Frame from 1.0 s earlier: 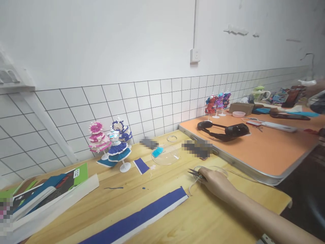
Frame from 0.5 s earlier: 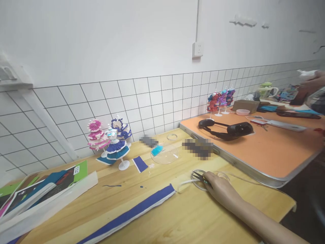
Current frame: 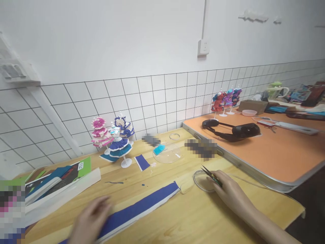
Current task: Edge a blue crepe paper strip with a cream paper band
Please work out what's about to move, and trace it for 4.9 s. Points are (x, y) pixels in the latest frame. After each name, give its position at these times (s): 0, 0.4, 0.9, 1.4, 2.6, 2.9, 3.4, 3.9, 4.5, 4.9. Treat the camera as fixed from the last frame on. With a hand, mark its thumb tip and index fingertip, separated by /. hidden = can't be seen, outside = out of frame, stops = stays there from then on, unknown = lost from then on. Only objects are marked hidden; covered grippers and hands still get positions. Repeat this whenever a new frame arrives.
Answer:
yellow-green thread snips: (213, 177) (198, 214) (190, 207) (189, 205) (187, 205) (188, 205) (187, 205) (197, 212) (217, 220) (223, 211)
blue crepe paper strip with cream edge: (124, 216) (124, 216) (131, 203) (132, 205) (128, 210) (127, 211) (124, 213) (126, 211) (138, 207) (138, 207)
thin roll of double-sided tape: (203, 181) (203, 181) (203, 181) (203, 181) (203, 181) (203, 181) (203, 181) (203, 181) (203, 181) (194, 170)
right hand: (209, 179)/(207, 179) (193, 202)/(189, 214) (187, 194)/(180, 205) (184, 190)/(179, 199) (183, 192)/(180, 202) (183, 190)/(179, 202) (184, 194)/(178, 203) (193, 201)/(186, 215) (209, 205)/(203, 223) unknown

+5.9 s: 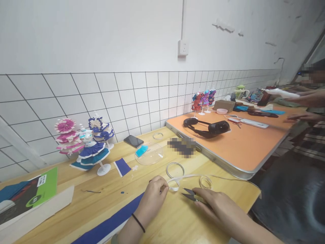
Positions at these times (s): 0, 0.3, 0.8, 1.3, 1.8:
yellow-green thread snips: (194, 197) (189, 193) (186, 191) (185, 189) (191, 221)
left hand: (166, 186)/(170, 192) (170, 187)/(174, 192) (178, 191)/(182, 194) (177, 190)/(181, 193) (170, 186)/(174, 186)
right hand: (197, 201)/(191, 194) (194, 197)/(189, 193) (194, 194)/(194, 196) (190, 193)/(189, 196) (195, 227)/(184, 204)

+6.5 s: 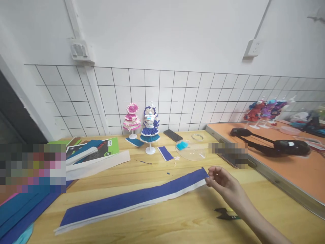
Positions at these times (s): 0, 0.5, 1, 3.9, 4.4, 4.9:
yellow-green thread snips: (228, 215) (228, 215) (228, 215) (228, 215) (233, 212) (206, 203)
blue crepe paper strip with cream edge: (140, 199) (156, 195) (188, 187) (174, 171) (174, 181) (169, 174)
right hand: (207, 177)/(209, 172) (230, 187)/(228, 176) (247, 146)/(243, 136) (223, 186)/(217, 181) (230, 212)/(223, 209) (191, 204)/(188, 197)

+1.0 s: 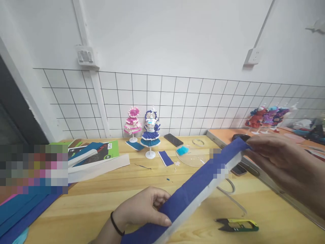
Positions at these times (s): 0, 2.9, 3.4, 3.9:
yellow-green thread snips: (237, 226) (237, 226) (235, 223) (207, 212)
blue crepe paper strip with cream edge: (188, 195) (174, 178) (174, 188) (169, 180)
left hand: (175, 231)/(176, 215) (193, 216)/(194, 204) (189, 218)/(185, 192) (184, 199)/(176, 177)
right hand: (249, 154)/(244, 144) (225, 195)/(218, 189) (232, 224)/(225, 220) (192, 213)/(188, 205)

